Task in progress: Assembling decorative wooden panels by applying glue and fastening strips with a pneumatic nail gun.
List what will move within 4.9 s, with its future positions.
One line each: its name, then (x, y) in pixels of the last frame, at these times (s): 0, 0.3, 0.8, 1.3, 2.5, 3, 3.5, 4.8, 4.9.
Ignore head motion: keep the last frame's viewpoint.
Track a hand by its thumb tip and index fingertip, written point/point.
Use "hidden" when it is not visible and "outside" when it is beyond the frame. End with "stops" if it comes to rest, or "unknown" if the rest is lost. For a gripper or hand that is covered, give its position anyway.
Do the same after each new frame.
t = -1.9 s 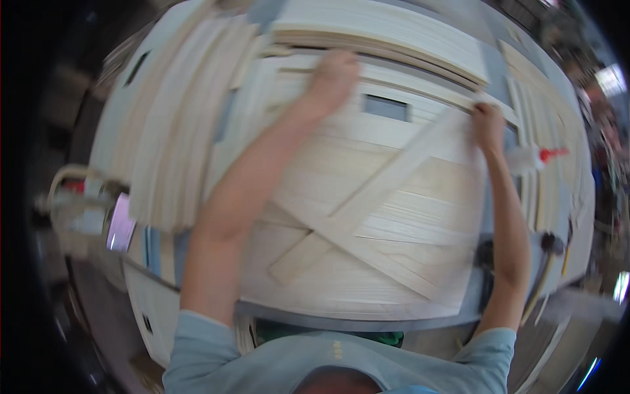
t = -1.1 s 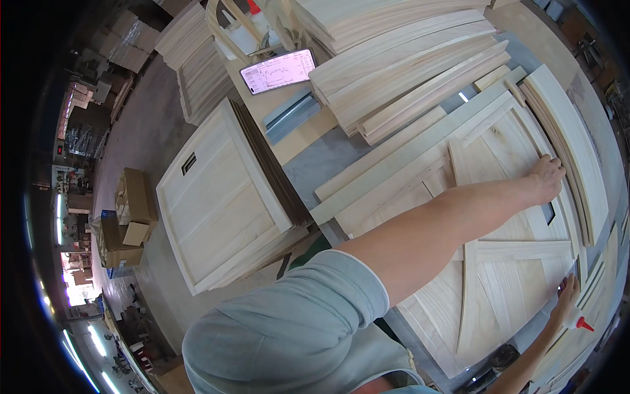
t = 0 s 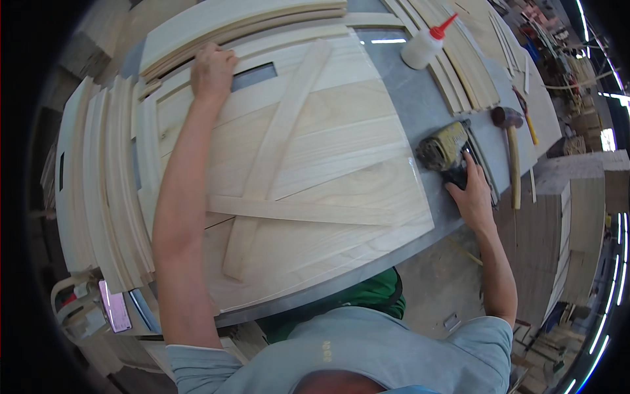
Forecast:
pneumatic nail gun: (453, 158) (487, 112) (378, 16) outside (248, 20) (327, 10) (487, 142) (441, 188) (443, 187)
flat wooden strip: (295, 212) (295, 212) (295, 212) (295, 212) (295, 212) (295, 212) (256, 200) (251, 197) (251, 197)
flat wooden strip: (251, 49) (250, 48) (247, 52) (241, 53) (232, 58) (232, 55) (240, 42) stops
left hand: (234, 58)/(231, 55) (235, 57)/(232, 53) (235, 59)/(232, 56) (202, 80)/(202, 69) (161, 111)/(162, 93) (162, 106)/(161, 91) (165, 234)/(155, 225) (122, 314)/(119, 323) (122, 314)/(119, 323)
right hand: (452, 182)/(466, 155) (483, 125)/(487, 120) (367, 15)/(378, 20) outside/(348, 1) (254, 16)/(271, 18) (339, 2)/(349, 6) (487, 142)/(493, 121) (449, 176)/(466, 153) (448, 176)/(465, 153)

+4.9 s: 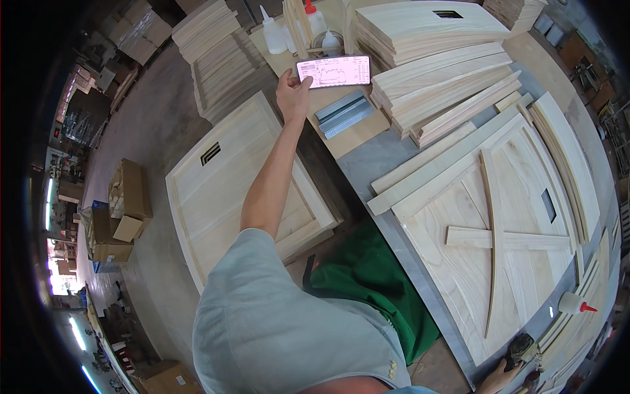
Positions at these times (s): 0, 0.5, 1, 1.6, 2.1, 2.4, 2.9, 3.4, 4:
flat wooden strip: (497, 236) (497, 236) (497, 236) (497, 236) (497, 236) (497, 236) (495, 243) (476, 279) (450, 306)
right hand: (506, 358)/(520, 361) (506, 358)/(521, 360) (508, 360)/(525, 361) (506, 359)/(521, 360) (506, 359)/(522, 360) (508, 362)/(525, 356) (491, 319)/(506, 310) (503, 359)/(514, 353) (488, 377)/(492, 371)

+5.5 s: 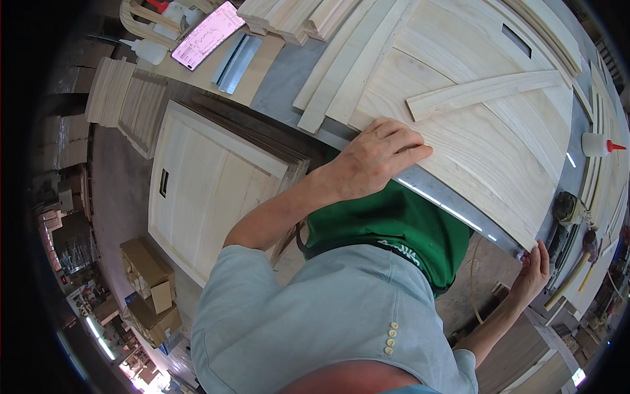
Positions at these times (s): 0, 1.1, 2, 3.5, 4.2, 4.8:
pneumatic nail gun: (564, 225) (564, 225) (564, 225) (567, 275) (559, 286) (553, 284)
flat wooden strip: (453, 182) (467, 188) (473, 184) (450, 163) (460, 172) (464, 174)
left hand: (402, 162)/(425, 150) (448, 195)/(465, 179) (508, 228)/(524, 224) (509, 235)/(508, 227) (509, 225)/(517, 223) (511, 226)/(521, 225)
right hand: (536, 250)/(538, 241) (539, 253)/(540, 242) (564, 256)/(566, 250) (571, 276)/(571, 274) (552, 291)/(550, 292) (542, 287)/(540, 291)

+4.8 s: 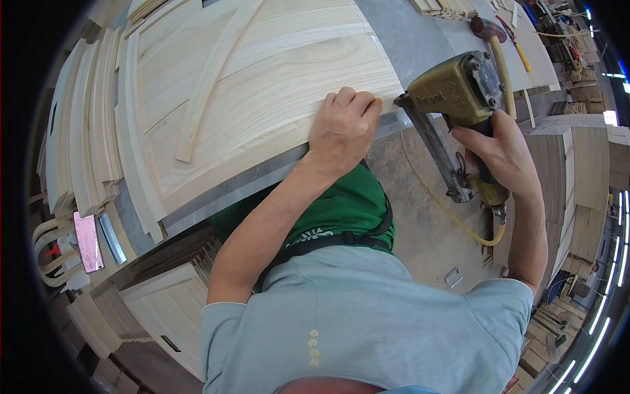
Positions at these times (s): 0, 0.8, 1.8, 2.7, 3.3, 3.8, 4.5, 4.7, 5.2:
pneumatic nail gun: (463, 116) (467, 113) (268, 119) (179, 188) (276, 138) (417, 117) (470, 33) (458, 44) (462, 47)
flat wooden strip: (281, 141) (256, 142) (247, 152) (253, 152) (253, 148) (281, 143) (301, 145) stops
flat wooden strip: (212, 69) (212, 69) (212, 69) (212, 69) (212, 69) (212, 69) (212, 69) (245, 20) (232, 34)
left hand: (371, 119)/(377, 107) (285, 151)/(277, 122) (183, 207)/(172, 191) (184, 201)/(177, 185) (183, 205)/(176, 186) (177, 210)/(172, 187) (204, 131)/(187, 104) (216, 114)/(199, 87) (190, 98)/(216, 86)
right hand: (457, 130)/(465, 133) (476, 114)/(471, 100) (291, 131)/(304, 110) (199, 211)/(205, 184) (296, 165)/(304, 146) (421, 145)/(427, 135) (471, 51)/(476, 33) (463, 62)/(470, 43) (382, 32)/(375, 23)

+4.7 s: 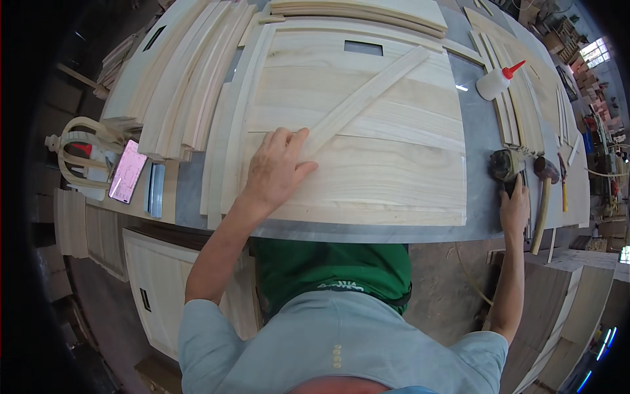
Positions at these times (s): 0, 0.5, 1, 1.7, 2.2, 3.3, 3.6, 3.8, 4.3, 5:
flat wooden strip: (362, 98) (349, 106) (435, 115) (503, 108) (488, 142) (466, 121) (465, 122) (466, 123) (459, 144) (456, 127)
left hand: (308, 162)/(304, 132) (298, 143)/(318, 140) (424, 193)/(415, 147) (456, 183)/(455, 170) (459, 148)/(467, 133) (468, 132)/(468, 123) (470, 130)/(468, 120) (470, 133)/(468, 122) (470, 128)/(475, 115) (465, 111)/(461, 95)
right hand: (506, 192)/(519, 176) (455, 159)/(454, 147) (434, 160)/(439, 140) (496, 183)/(502, 167) (487, 189)/(498, 173) (468, 166)/(477, 152) (469, 168)/(479, 152) (468, 167)/(478, 151) (466, 169)/(476, 159) (462, 176)/(471, 163)

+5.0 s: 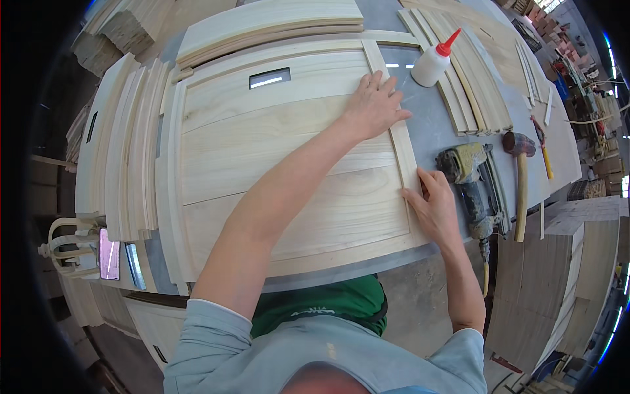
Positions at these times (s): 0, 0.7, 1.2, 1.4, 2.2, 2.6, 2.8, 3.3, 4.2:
pneumatic nail gun: (472, 187) (482, 163) (411, 34) (404, 36) (418, 48) (501, 218) (486, 244) (475, 254) (482, 262)
flat wooden strip: (398, 133) (404, 137) (402, 137) (401, 136) (403, 140) (406, 160) (409, 175) (408, 168) (409, 167)
left hand: (404, 113)/(397, 95) (404, 111)/(397, 97) (402, 111)/(397, 99) (401, 111)/(396, 98) (398, 107)/(395, 97) (396, 220)/(409, 201) (402, 246)/(412, 224) (405, 238)/(414, 223) (405, 237)/(413, 223)
right hand: (411, 191)/(420, 173) (478, 180)/(491, 165) (408, 33)/(417, 40) (396, 33)/(404, 40) (410, 38)/(419, 48) (500, 232)/(503, 227) (482, 262)/(487, 257) (468, 273)/(473, 269) (473, 283)/(477, 279)

